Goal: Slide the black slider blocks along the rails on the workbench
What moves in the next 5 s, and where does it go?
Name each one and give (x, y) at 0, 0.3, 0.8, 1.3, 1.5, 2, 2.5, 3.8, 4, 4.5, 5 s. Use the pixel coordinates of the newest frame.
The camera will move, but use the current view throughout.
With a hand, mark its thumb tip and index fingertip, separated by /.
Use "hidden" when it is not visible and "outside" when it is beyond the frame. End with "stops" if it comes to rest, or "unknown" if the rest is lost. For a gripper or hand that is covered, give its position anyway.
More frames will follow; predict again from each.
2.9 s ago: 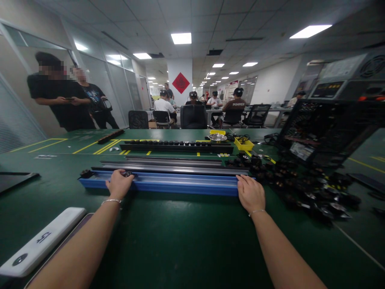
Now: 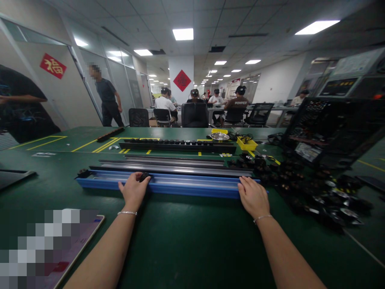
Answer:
black slider block: (144, 177) (145, 177) (149, 176) (152, 177) (153, 177) (156, 177) (159, 177) (172, 179) (173, 179) (174, 179) (178, 179)
left hand: (148, 177)/(142, 175) (149, 177)/(144, 175) (152, 177)/(146, 175) (157, 177)/(151, 176) (157, 177)/(152, 176) (158, 178)/(153, 176) (160, 178)/(156, 176) (167, 182)/(166, 175) (168, 182)/(168, 175) (171, 184)/(170, 180) (174, 186)/(175, 181)

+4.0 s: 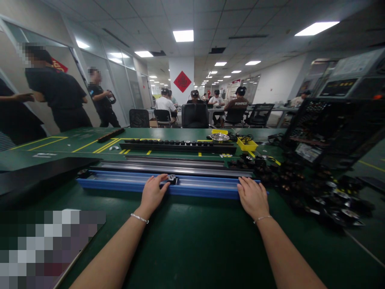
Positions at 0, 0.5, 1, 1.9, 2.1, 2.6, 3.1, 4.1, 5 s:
black slider block: (173, 179) (174, 180) (178, 180) (183, 180) (185, 180) (188, 180) (191, 180) (199, 181) (206, 181)
left hand: (168, 182)/(168, 175) (171, 184)/(170, 181) (174, 187)/(175, 181) (179, 190)/(180, 182) (179, 191)/(181, 182) (182, 196)/(185, 185) stops
right hand: (240, 185)/(238, 179) (240, 185)/(238, 179) (239, 185)/(238, 179) (201, 194)/(196, 185) (197, 194)/(191, 184) (196, 193)/(190, 186) (198, 193)/(192, 186) (204, 191)/(201, 187) (206, 186)/(209, 189)

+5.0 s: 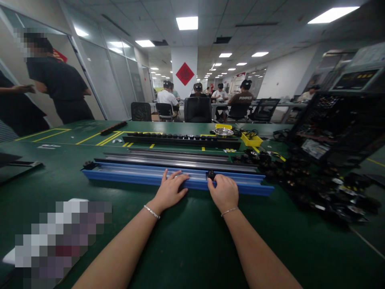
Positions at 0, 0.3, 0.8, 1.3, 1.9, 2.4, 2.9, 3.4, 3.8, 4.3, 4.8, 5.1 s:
black slider block: (211, 175) (212, 175) (217, 176) (219, 176) (227, 176) (233, 177) (239, 177) (246, 178) (251, 178) (255, 179) (259, 180) (262, 180)
right hand: (211, 180)/(213, 183) (211, 178)/(215, 184) (215, 177)/(221, 177) (218, 177)/(221, 174) (225, 177)/(227, 174) (231, 177)/(234, 174) (237, 178)/(239, 174) (244, 179)/(246, 174) (249, 179)/(252, 175) (252, 179)/(256, 176) (254, 180)/(260, 175) (258, 180)/(263, 175)

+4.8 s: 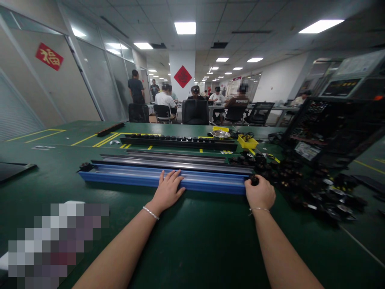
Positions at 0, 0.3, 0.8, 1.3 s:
black slider block: (254, 181) (258, 180) (262, 181) (268, 181)
right hand: (250, 181)/(255, 176) (254, 181)/(259, 176) (258, 181)/(262, 176) (264, 181)/(267, 176)

